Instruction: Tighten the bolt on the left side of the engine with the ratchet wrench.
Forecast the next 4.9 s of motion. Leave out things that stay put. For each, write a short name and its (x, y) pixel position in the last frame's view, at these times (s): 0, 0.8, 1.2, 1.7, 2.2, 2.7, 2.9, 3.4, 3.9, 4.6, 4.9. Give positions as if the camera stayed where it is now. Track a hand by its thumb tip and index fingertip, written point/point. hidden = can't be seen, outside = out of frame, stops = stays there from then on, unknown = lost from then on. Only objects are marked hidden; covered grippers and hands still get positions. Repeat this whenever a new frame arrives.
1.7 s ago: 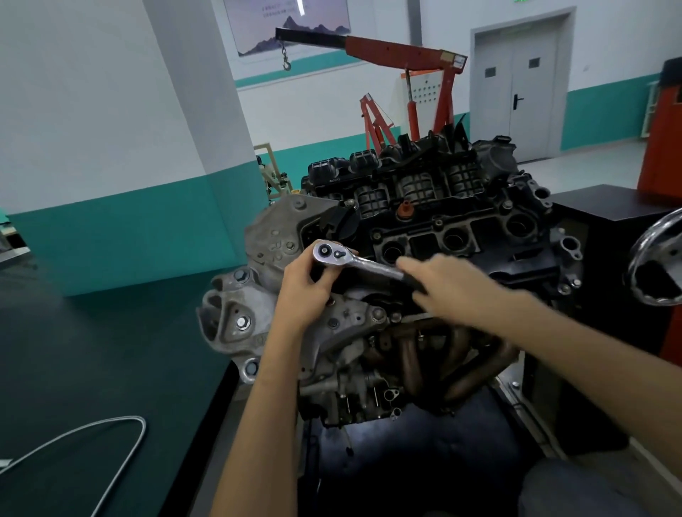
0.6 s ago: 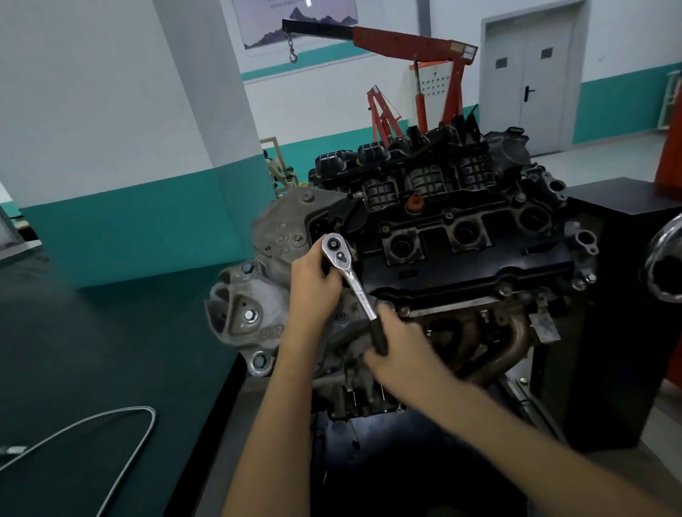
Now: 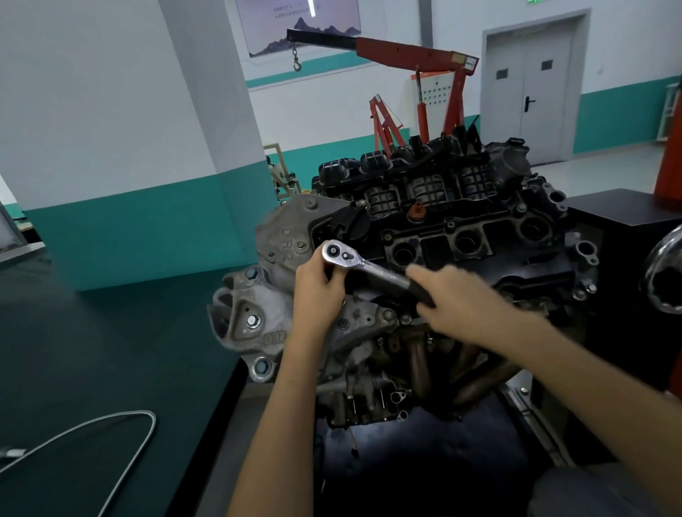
chrome ratchet wrench with black grip: (383, 274) (381, 276) (363, 296) (364, 297) (387, 260) (359, 299) (394, 262) (354, 301) (376, 288) (378, 277) (353, 302)
right hand: (415, 300)/(411, 285) (415, 306)/(407, 285) (377, 346)/(375, 325) (376, 350)/(376, 333) (424, 273)/(410, 254) (370, 353)/(366, 328) (429, 280)/(416, 260) (357, 357)/(355, 331) (398, 329)/(398, 313) (408, 306)/(405, 286) (358, 356)/(359, 331)

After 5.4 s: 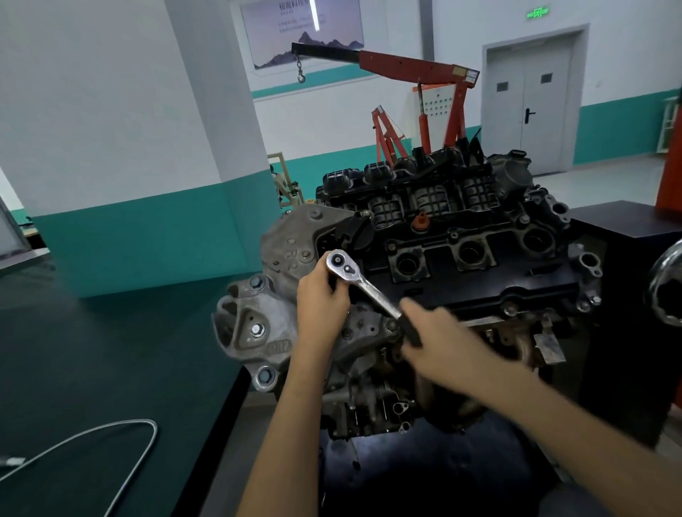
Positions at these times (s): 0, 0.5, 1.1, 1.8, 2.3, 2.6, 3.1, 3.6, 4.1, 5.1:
chrome ratchet wrench with black grip: (376, 296) (393, 277) (370, 307) (365, 310) (367, 310) (375, 299) (356, 315) (389, 283) (381, 296) (387, 276)
left hand: (342, 273)/(350, 269) (355, 269)/(366, 265) (350, 276)/(365, 265) (351, 273)/(361, 267) (345, 274)/(354, 271) (343, 278)/(360, 259) (350, 273)/(358, 271) (347, 270)/(353, 258) (349, 274)/(365, 264) (345, 268)/(350, 260)
right hand: (399, 341)/(399, 324) (430, 299)/(418, 275) (384, 359)/(379, 338) (374, 363)/(371, 339) (374, 366)/(377, 348) (395, 347)/(387, 322) (354, 371)/(359, 350) (425, 314)/(421, 299) (405, 339)/(398, 314) (425, 297)/(418, 280)

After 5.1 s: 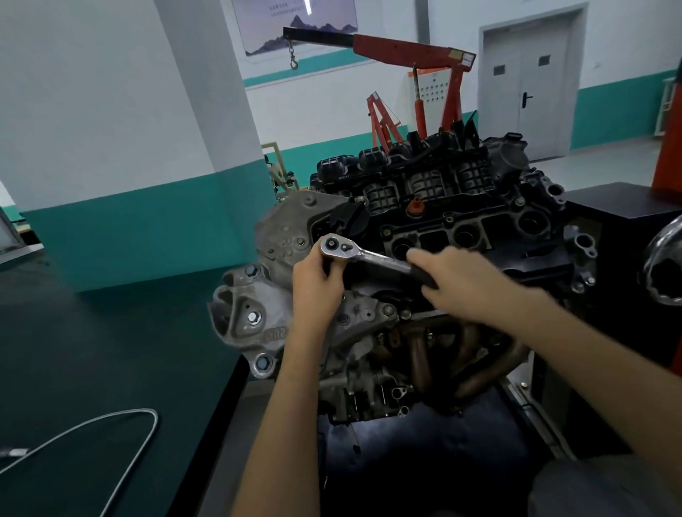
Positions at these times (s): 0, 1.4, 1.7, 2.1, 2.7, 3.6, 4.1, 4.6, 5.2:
chrome ratchet wrench with black grip: (382, 261) (391, 253) (367, 290) (379, 271) (352, 299) (383, 270) (345, 300) (379, 264) (389, 255)
left hand: (340, 254)/(345, 246) (349, 254)/(358, 248) (335, 261)/(346, 259) (345, 258)/(359, 247) (346, 259)/(354, 255) (347, 257)/(357, 249) (341, 260)/(346, 261) (336, 254)/(340, 242) (349, 253)/(361, 249)
right hand: (420, 281)/(413, 264) (430, 268)/(419, 248) (377, 344)/(383, 331) (414, 298)/(402, 272) (351, 352)/(352, 321) (416, 303)/(404, 278) (339, 357)/(343, 323) (414, 291)/(408, 269) (426, 269)/(409, 248)

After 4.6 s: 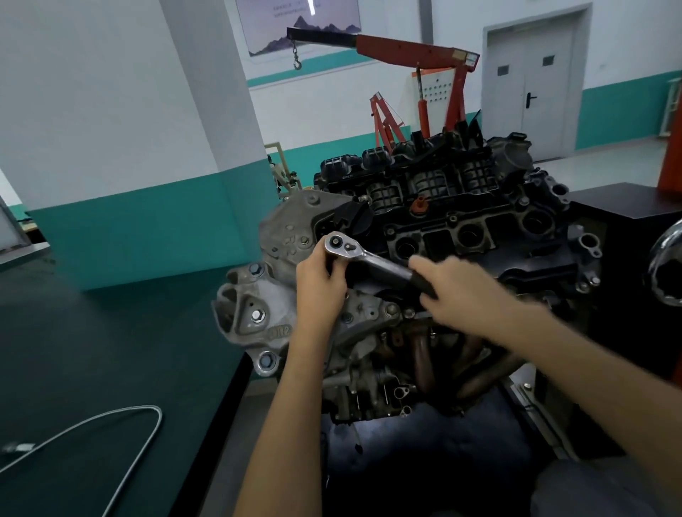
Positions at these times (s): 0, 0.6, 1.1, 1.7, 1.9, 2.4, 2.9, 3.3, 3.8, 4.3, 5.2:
chrome ratchet wrench with black grip: (383, 263) (392, 254) (375, 285) (356, 297) (377, 278) (357, 297) (388, 262) (356, 296) (371, 291) (393, 254) (386, 268)
left hand: (339, 253)/(343, 241) (353, 252)/(365, 248) (342, 257)/(354, 253) (340, 262)/(352, 258) (345, 258)/(357, 248) (350, 253)/(353, 257) (343, 254)/(348, 248) (343, 260)/(355, 254) (342, 261)/(352, 257) (350, 252)/(354, 240) (340, 255)/(347, 242)
right hand: (417, 290)/(412, 269) (429, 268)/(413, 247) (394, 332)/(391, 315) (358, 352)/(359, 326) (403, 321)/(396, 299) (360, 353)/(358, 328) (424, 283)/(417, 264) (359, 350)/(354, 329) (386, 343)/(384, 324) (434, 270)/(415, 249) (421, 293)/(410, 271)

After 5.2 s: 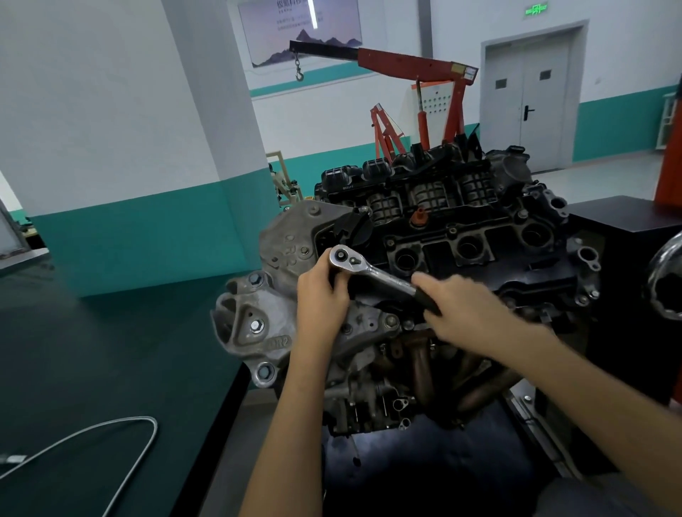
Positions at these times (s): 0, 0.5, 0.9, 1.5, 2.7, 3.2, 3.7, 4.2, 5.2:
chrome ratchet wrench with black grip: (387, 279) (379, 292) (367, 305) (386, 275) (366, 300) (358, 309) (391, 269) (367, 305) (393, 263)
left hand: (340, 266)/(347, 253) (343, 272)/(358, 259) (344, 270)/(352, 266) (342, 264)/(349, 258) (345, 270)/(357, 259) (350, 269)/(357, 269) (349, 264)/(356, 262) stops
right hand: (421, 305)/(411, 283) (407, 334)/(395, 310) (377, 360)/(377, 340) (424, 298)/(413, 276) (383, 353)/(377, 332) (359, 364)/(362, 346) (430, 288)/(413, 270) (379, 361)/(369, 341) (435, 272)/(419, 255)

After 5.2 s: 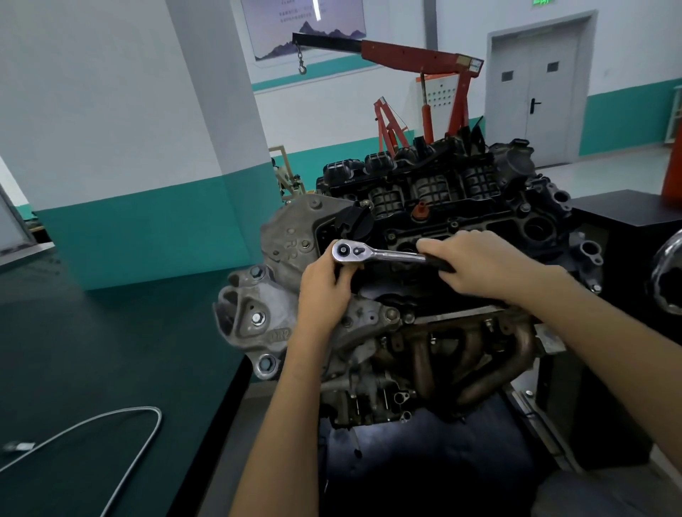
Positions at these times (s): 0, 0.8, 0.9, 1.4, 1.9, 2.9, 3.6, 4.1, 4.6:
chrome ratchet wrench with black grip: (393, 256) (391, 259) (386, 276) (388, 273) (352, 302) (384, 279) (368, 292) (360, 298) (390, 259)
right hand: (435, 265)/(419, 248) (432, 270)/(419, 251) (418, 307)/(413, 285) (424, 302)/(410, 273) (349, 356)/(352, 334) (411, 317)/(400, 287) (386, 346)/(379, 324) (361, 356)/(362, 328) (431, 271)/(416, 249)

